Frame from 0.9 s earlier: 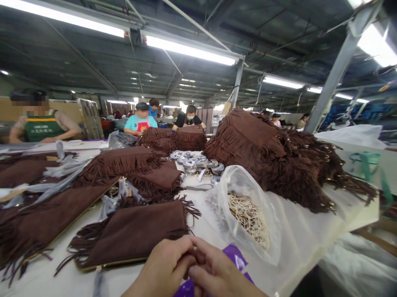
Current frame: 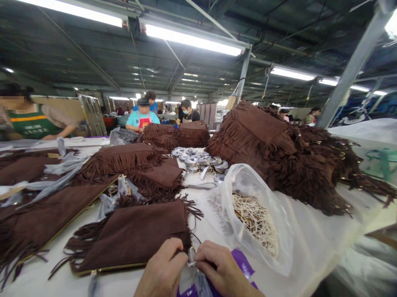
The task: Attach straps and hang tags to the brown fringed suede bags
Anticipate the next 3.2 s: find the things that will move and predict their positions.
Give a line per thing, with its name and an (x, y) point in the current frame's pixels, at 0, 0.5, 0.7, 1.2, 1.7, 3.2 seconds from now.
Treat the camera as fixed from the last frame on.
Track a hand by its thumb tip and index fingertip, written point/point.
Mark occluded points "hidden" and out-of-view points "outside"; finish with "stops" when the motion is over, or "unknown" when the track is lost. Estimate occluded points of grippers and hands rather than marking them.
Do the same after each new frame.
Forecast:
left hand: (181, 264)/(189, 270) (188, 245)/(182, 253) (185, 245)/(182, 253) (189, 250)/(184, 252) (191, 256)/(186, 250) (184, 237)/(183, 248)
right hand: (198, 264)/(197, 272) (184, 275)/(180, 283) (180, 276)/(177, 288) (200, 247)/(199, 256) (199, 248)/(198, 256) (182, 234)/(178, 237)

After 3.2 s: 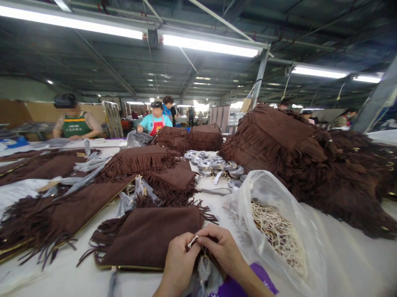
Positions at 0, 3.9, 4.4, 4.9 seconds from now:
left hand: (200, 242)/(198, 253) outside outside/(12, 291) outside/(14, 284)

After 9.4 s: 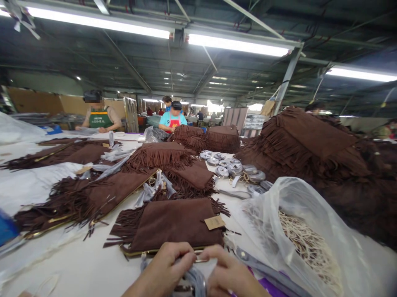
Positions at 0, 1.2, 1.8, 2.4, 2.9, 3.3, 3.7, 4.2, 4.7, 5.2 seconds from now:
coiled plastic-wrapped strap with gold clasps: (186, 282) (191, 261) (185, 259) (190, 262) (192, 265) (195, 271) (195, 273) (204, 278) (208, 276) (210, 269)
left hand: (195, 257)/(194, 275) (192, 249)/(189, 245) (187, 244)/(176, 254) (189, 244)/(181, 243) (191, 247)/(187, 244) (195, 247)/(196, 259) (197, 251)/(198, 261) (183, 248)/(189, 234) (172, 222)/(173, 230) (193, 247)/(202, 252)

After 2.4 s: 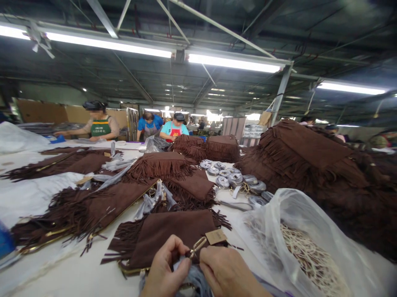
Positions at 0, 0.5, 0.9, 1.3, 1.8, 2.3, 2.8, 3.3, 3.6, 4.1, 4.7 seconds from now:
brown fringed suede bag: (169, 232) (169, 232) (169, 232) (169, 232) (169, 232) (174, 237) (173, 234) (174, 228) (175, 226) (173, 226) (173, 228)
coiled plastic-wrapped strap with gold clasps: (191, 280) (193, 284) (197, 291) (198, 293) outside (211, 296) (213, 289) (212, 280) (212, 277) (212, 279) (213, 281)
left hand: (190, 261)/(182, 259) (193, 264)/(188, 260) (197, 264)/(198, 277) (199, 268)/(200, 279) (184, 265)/(190, 249) (172, 236)/(174, 245) (195, 264)/(204, 270) (196, 236)/(208, 231) (201, 236)/(210, 235) (200, 236)/(207, 229) (201, 239)/(210, 232)
right hand: (205, 262)/(203, 272) (205, 267)/(203, 275) (206, 276)/(203, 284) (203, 278)/(198, 279) (217, 267)/(216, 276) (214, 271)/(205, 274) (218, 259)/(214, 265) (216, 257)/(212, 261) (215, 248)/(213, 251) (213, 246)/(214, 250) (215, 242)/(214, 247)

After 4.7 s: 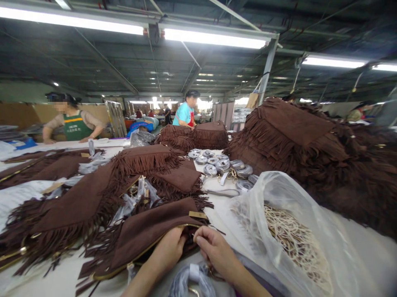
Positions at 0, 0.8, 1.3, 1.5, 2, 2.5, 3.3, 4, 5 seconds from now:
left hand: (184, 235)/(194, 226) (182, 233)/(191, 223) (184, 235)/(192, 225) (184, 235)/(194, 230) (179, 241)/(182, 243) (190, 239)/(186, 245) (194, 242)/(191, 248) (201, 244)/(194, 249) (195, 248)/(194, 251)
right hand: (196, 239)/(196, 243) (194, 237)/(191, 242) (199, 237)/(194, 240) (198, 237)/(193, 240) (198, 241)/(195, 242) (204, 246)/(199, 238) (201, 239)/(202, 229) (202, 239)/(197, 240) (200, 242)/(199, 251)

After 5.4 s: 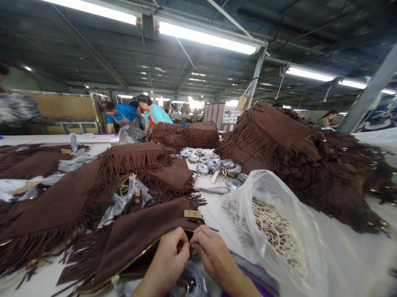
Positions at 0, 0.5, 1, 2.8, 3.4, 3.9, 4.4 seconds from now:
brown fringed suede bag: (140, 236) (143, 233) (150, 233) (161, 220) hidden hidden hidden
coiled plastic-wrapped strap with gold clasps: (188, 282) (179, 284) (167, 278) hidden hidden hidden hidden
brown fringed suede bag: (57, 205) (57, 205) (57, 205) (57, 205) (49, 206) (50, 210) (154, 233)
left hand: (185, 246)/(186, 252) (172, 254)/(179, 246) (150, 241)/(155, 251) unknown
right hand: (196, 243)/(192, 252) (192, 296)/(183, 291) outside/(173, 291) unknown

